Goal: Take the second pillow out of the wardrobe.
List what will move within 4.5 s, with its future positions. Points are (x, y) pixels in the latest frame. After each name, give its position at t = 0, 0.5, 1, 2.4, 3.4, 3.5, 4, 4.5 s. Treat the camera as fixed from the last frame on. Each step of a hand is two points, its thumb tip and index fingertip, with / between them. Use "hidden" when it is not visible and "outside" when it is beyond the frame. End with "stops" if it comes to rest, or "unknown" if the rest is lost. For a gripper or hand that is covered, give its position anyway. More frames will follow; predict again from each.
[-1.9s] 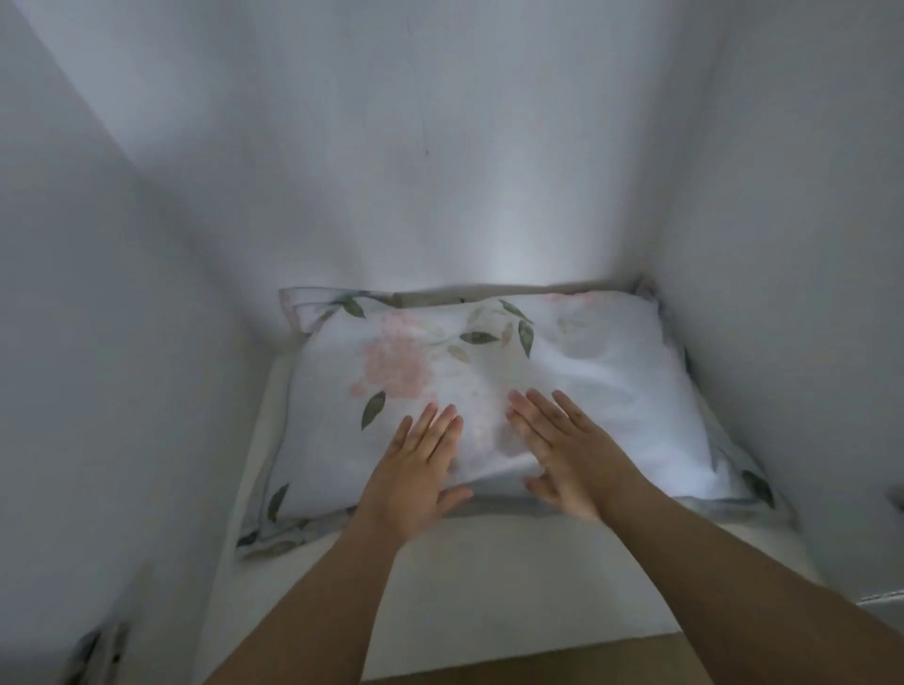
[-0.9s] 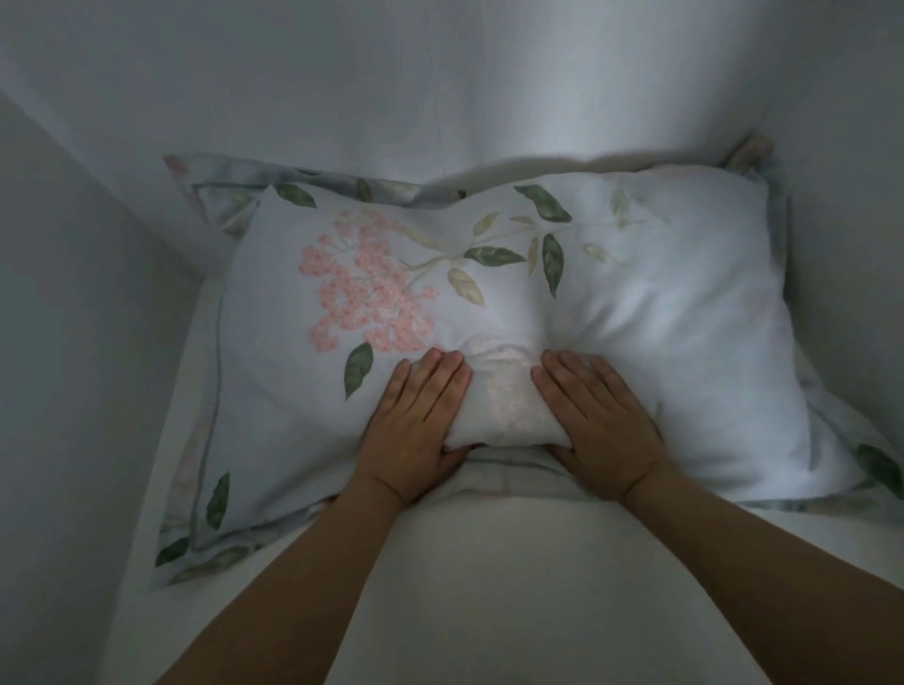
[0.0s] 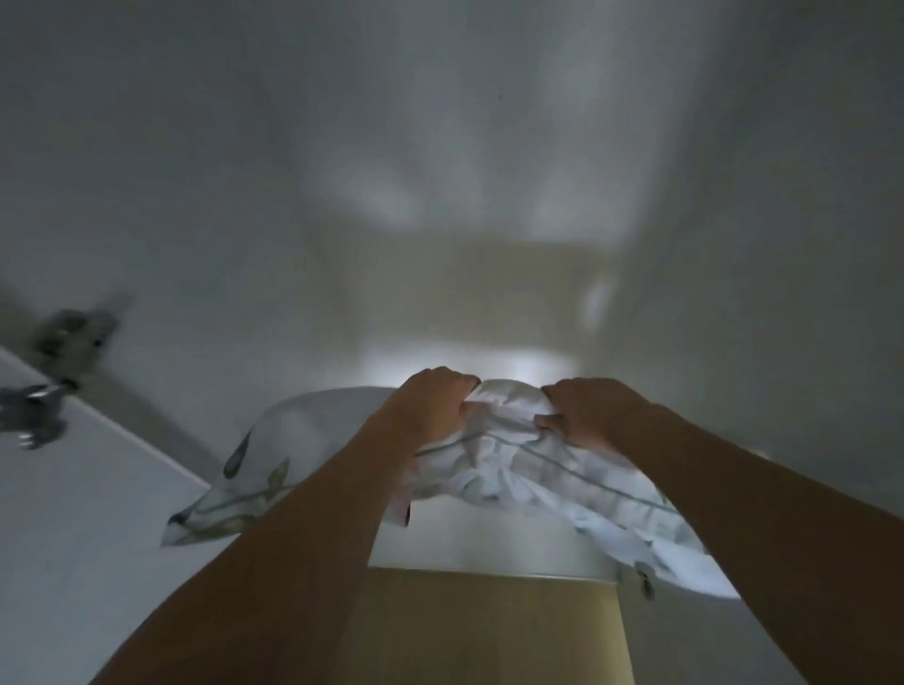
white floral pillow: (487, 473) (471, 487) (359, 605) outside outside (799, 682) outside hidden
white wardrobe door with black knob: (71, 544) (71, 544) (71, 544) hidden outside outside outside (190, 148)
left hand: (465, 398)/(463, 399) (454, 321)/(430, 329) (137, 353)/(164, 342) unknown
right hand: (530, 415)/(540, 405) (535, 370)/(546, 357) (376, 457)/(409, 433) outside (743, 535)/(751, 460) (736, 519)/(756, 451) (786, 581)/(840, 532) unknown

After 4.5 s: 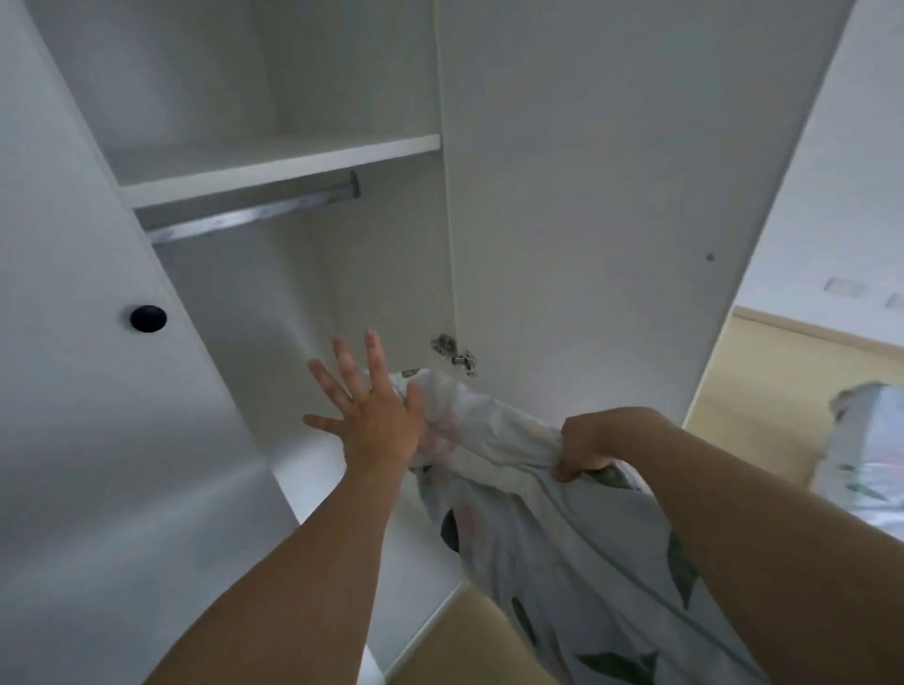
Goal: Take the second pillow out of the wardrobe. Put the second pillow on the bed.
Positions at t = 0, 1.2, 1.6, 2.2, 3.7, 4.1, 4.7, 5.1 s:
white floral pillow: (579, 537) hidden (788, 621) (592, 580) (607, 535) (733, 476) outside outside
white wardrobe door with black knob: (614, 226) (571, 255) (530, 266) (357, 255) (301, 246) (301, 246) hidden hidden
left hand: (415, 381)/(368, 333) (687, 383)/(671, 380) (589, 419)/(588, 405) (336, 435)/(335, 355) (496, 454)/(507, 358) (658, 407)/(683, 350) outside outside

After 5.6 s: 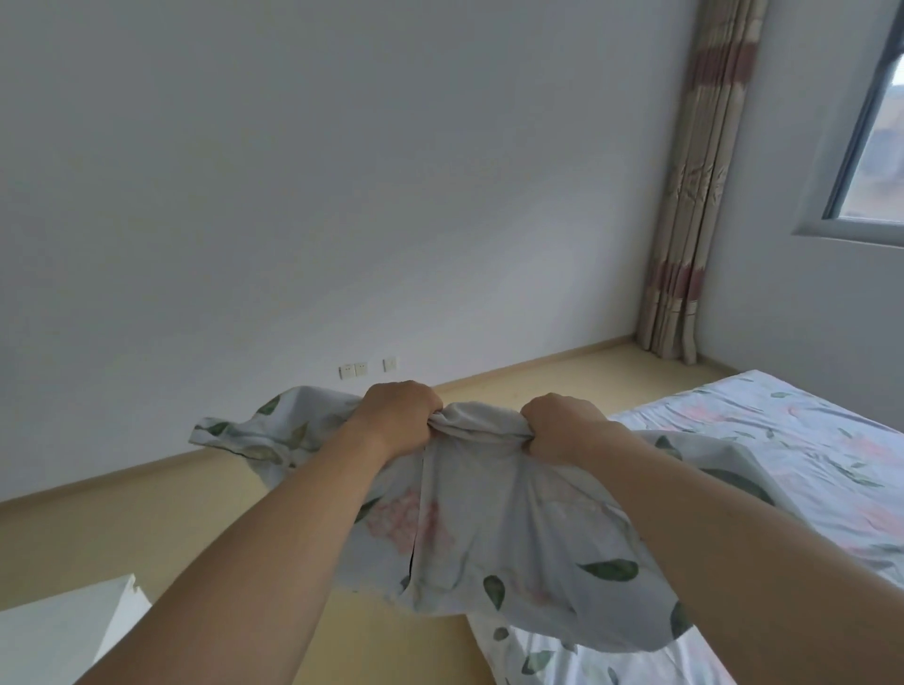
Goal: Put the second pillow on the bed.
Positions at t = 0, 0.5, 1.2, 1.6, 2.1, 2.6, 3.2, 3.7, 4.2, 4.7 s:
white floral pillow: (494, 516) (407, 365) (383, 296) (422, 269) (468, 249) (544, 246) (622, 233) (686, 236) (761, 233) (839, 236)
left hand: (414, 417)/(423, 424) (364, 318)/(363, 319) (370, 265)/(366, 265) (418, 239)/(416, 240) (470, 225)/(467, 224) (550, 224)/(550, 227) (628, 215)/(629, 216) (699, 219)/(699, 219) (778, 217)/(778, 216) (870, 223)/(870, 219)
right hand: (534, 439)/(529, 434) (433, 328)/(433, 328) (408, 275)/(410, 276) (445, 251)/(447, 252) (489, 236)/(492, 237) (564, 233)/(567, 234) (643, 222)/(644, 223) (709, 224)/(711, 227) (786, 224)/(787, 226) (858, 228)/(860, 228)

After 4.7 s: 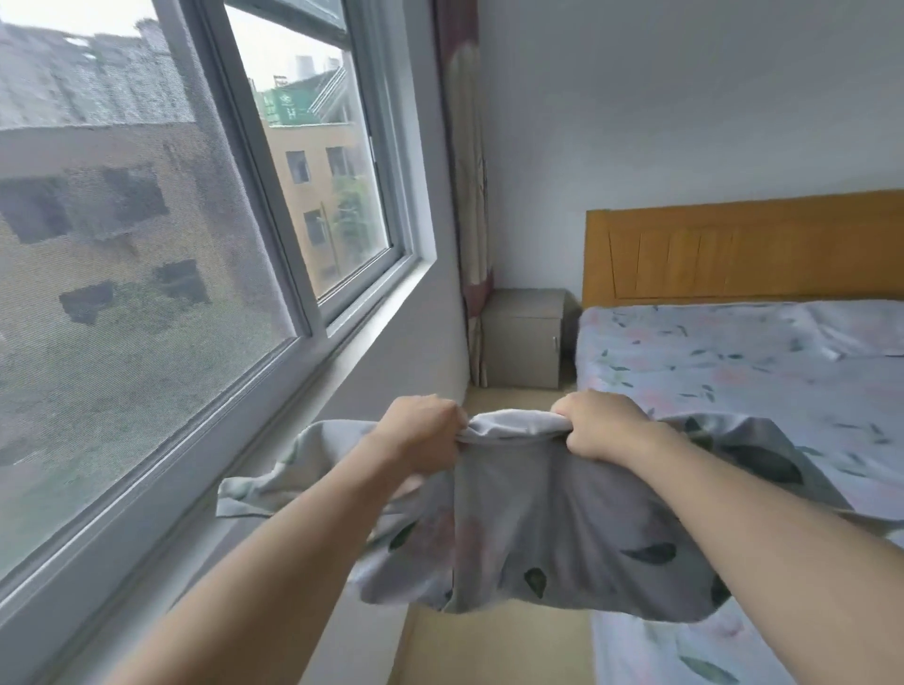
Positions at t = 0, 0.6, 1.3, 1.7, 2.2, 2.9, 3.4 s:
white floral pillow: (530, 511) (524, 340) (542, 275) (553, 253) (579, 245) (645, 262) (657, 278)
left hand: (445, 441)/(444, 435) (482, 300)/(481, 299) (520, 248)/(520, 249) (535, 232)/(534, 233) (568, 226)/(567, 228) (633, 249)/(630, 247) (643, 286)/(647, 286)
right hand: (583, 433)/(566, 434) (564, 307)/(557, 309) (571, 251)/(567, 252) (576, 235)/(573, 235) (603, 233)/(602, 235) (665, 261)/(664, 261) (677, 287)/(676, 280)

